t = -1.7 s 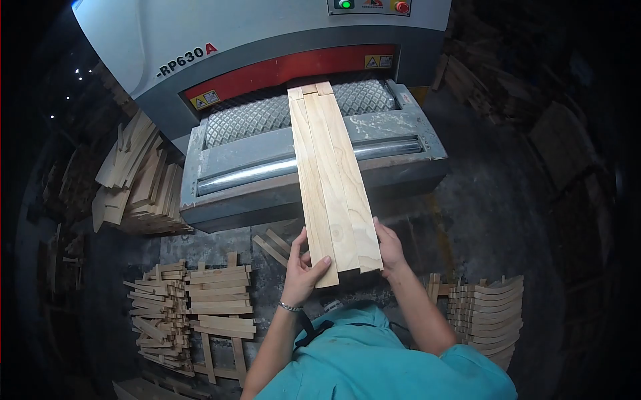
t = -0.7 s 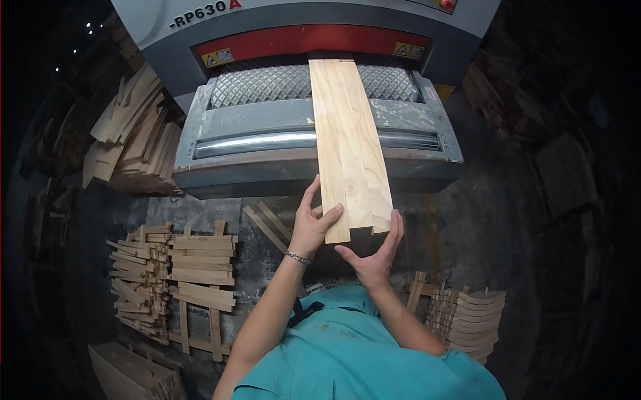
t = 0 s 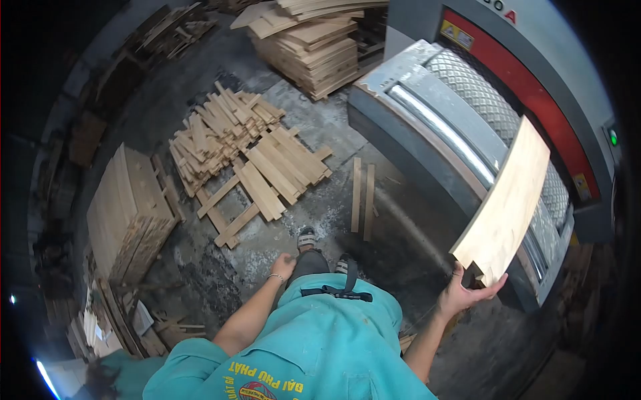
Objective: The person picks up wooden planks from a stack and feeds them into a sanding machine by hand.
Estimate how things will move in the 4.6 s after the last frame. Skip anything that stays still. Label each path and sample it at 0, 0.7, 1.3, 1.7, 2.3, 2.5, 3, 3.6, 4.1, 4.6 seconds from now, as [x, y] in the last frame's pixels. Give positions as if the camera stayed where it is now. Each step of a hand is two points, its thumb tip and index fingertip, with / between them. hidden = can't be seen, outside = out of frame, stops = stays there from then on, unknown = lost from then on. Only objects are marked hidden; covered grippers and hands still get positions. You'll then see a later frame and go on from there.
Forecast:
bunch of three pale wooden planks: [509, 203] [517, 195] [522, 186] [525, 188] hidden hidden hidden hidden [539, 153] [539, 153]
single pale wooden plank: [253, 193] [253, 193] [253, 193] [253, 193] [253, 193] [253, 193] [245, 204] [222, 202] [222, 200] [356, 192]
pair of pale wooden planks: [263, 187] [263, 187] [263, 187] [263, 187] [263, 187] [263, 187] [260, 188] [230, 179] [246, 148] [484, 233]
left hand: [294, 261]/[288, 255] [283, 285]/[281, 282] [279, 283]/[278, 280] [265, 290]/[265, 289] [264, 233]/[266, 234] [264, 217]/[263, 221] [246, 210]/[251, 210] [230, 219]/[231, 218] [231, 234]/[235, 239] [331, 273]/[328, 294]
right hand: [460, 260]/[507, 274] [470, 245]/[510, 254] [481, 233]/[513, 239] [475, 230]/[505, 253] [280, 211]/[280, 204] [277, 210]/[281, 206] [264, 211]/[269, 193] [234, 181]/[235, 193] [260, 165]/[234, 168] [459, 355]/[426, 284]

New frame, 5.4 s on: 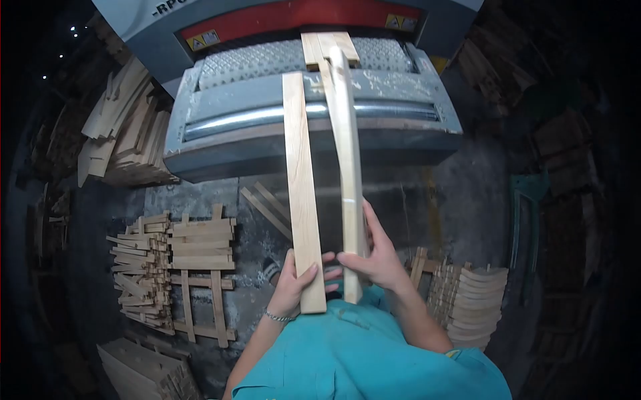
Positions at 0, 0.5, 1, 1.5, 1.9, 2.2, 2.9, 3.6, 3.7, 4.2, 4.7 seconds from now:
single pale wooden plank: [302, 190] [294, 202] [295, 197] [293, 191] [292, 186] [295, 185] [284, 182] [292, 177] [304, 166] [318, 98] [321, 84]
pair of pale wooden planks: [348, 175] [326, 195] [331, 193] [325, 189] [323, 181] [327, 175] [331, 174] [327, 175] [339, 168] [350, 98] [348, 83]
left hand: [314, 260]/[314, 247] [332, 267]/[316, 239] [337, 262]/[320, 237] [341, 258]/[322, 231] [313, 248]/[314, 229] [303, 244]/[316, 236] [269, 240]/[306, 241] [325, 258]/[285, 219] [335, 245]/[296, 204] [335, 175]/[310, 135] [340, 143]/[337, 122]
right hand: [341, 258]/[362, 205] [372, 250]/[362, 238] [365, 286]/[376, 286] [351, 294]/[372, 290] [354, 289]/[365, 288] [362, 273]/[356, 257] [331, 255]/[337, 224] [339, 246]/[342, 226] [349, 235]/[356, 215] [360, 186]/[377, 154] [364, 143]/[374, 133]

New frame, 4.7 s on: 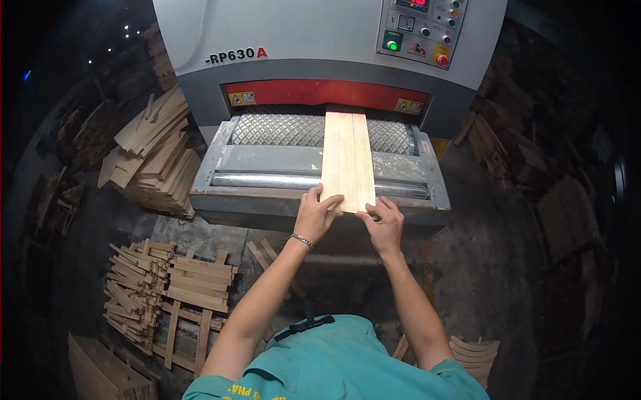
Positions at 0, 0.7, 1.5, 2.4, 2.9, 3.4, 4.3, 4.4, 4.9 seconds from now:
pair of pale wooden planks: [356, 162] [353, 152] [352, 140] [351, 128] stops
single yellowish wooden plank: [196, 302] [196, 302] [196, 302] [196, 302] [196, 302] [207, 304] [179, 310] [170, 307] [154, 287]
pair of wooden planks, one pinkish: [198, 291] [198, 291] [198, 291] [198, 291] [198, 291] [206, 295] [183, 295] [177, 293] [155, 259]
left hand: [339, 213]/[339, 196] [306, 280]/[302, 276] [272, 369]/[272, 371] [257, 361]/[259, 362] [216, 316]/[223, 319] [215, 306]/[220, 313] [192, 319]/[198, 325] [180, 322]/[189, 314] [176, 322]/[176, 307]
right hand: [359, 215]/[369, 207] [357, 195]/[366, 195] [356, 177]/[365, 174] [351, 312]/[347, 313] [242, 296]/[247, 298] [228, 290]/[225, 293] [209, 309]/[208, 292] [206, 308]/[206, 292] [207, 270]/[205, 290]

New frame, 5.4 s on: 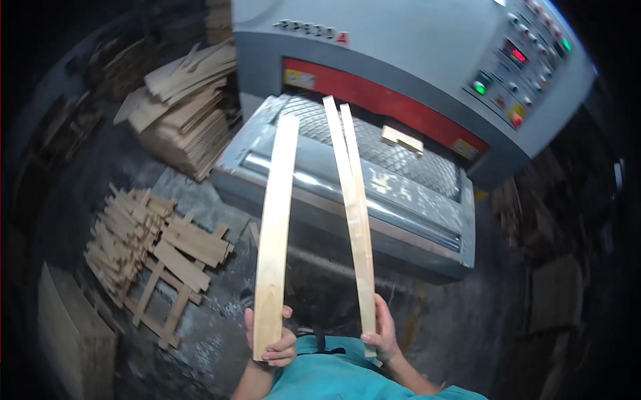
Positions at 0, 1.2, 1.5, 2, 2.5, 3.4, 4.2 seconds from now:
single yellowish wooden plank: [275, 235] [373, 198] [375, 196] [380, 191] [383, 169] stops
pair of wooden planks, one pinkish: [358, 225] [402, 208] [402, 206] [406, 198] [405, 175] stops
left hand: [246, 309]/[285, 315] [347, 283]/[337, 244] [347, 280]/[339, 242] [351, 277]/[344, 236] [260, 329]/[254, 332] [263, 358]/[259, 354] [262, 357]/[262, 355]
right hand: [362, 337]/[368, 295] [389, 269]/[399, 255] [388, 269]/[399, 254] [405, 259]/[404, 251] [380, 303]/[380, 298] [362, 336]/[364, 336] [356, 358]/[357, 356]

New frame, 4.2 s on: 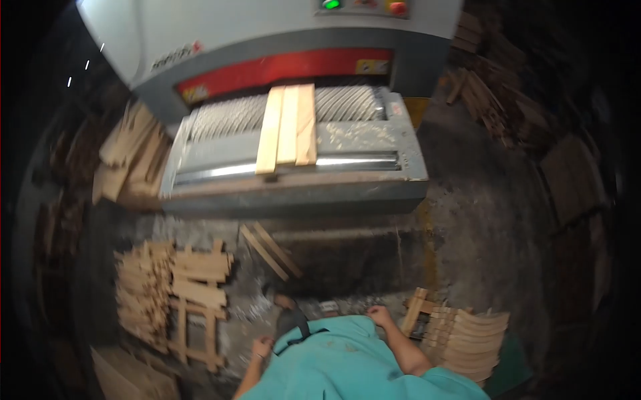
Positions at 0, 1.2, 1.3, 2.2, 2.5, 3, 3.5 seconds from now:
left hand: [271, 341]/[272, 340] [265, 317]/[264, 309] [252, 309]/[251, 293] [222, 356]/[219, 341] [145, 316]/[149, 326] [305, 397]/[309, 396] [204, 316]/[207, 316]
right hand: [366, 315]/[368, 312] [378, 307]/[378, 303] [378, 306]/[378, 302] [370, 295]/[371, 288] [367, 287]/[366, 285] [355, 289]/[355, 290] [262, 273]/[264, 272]

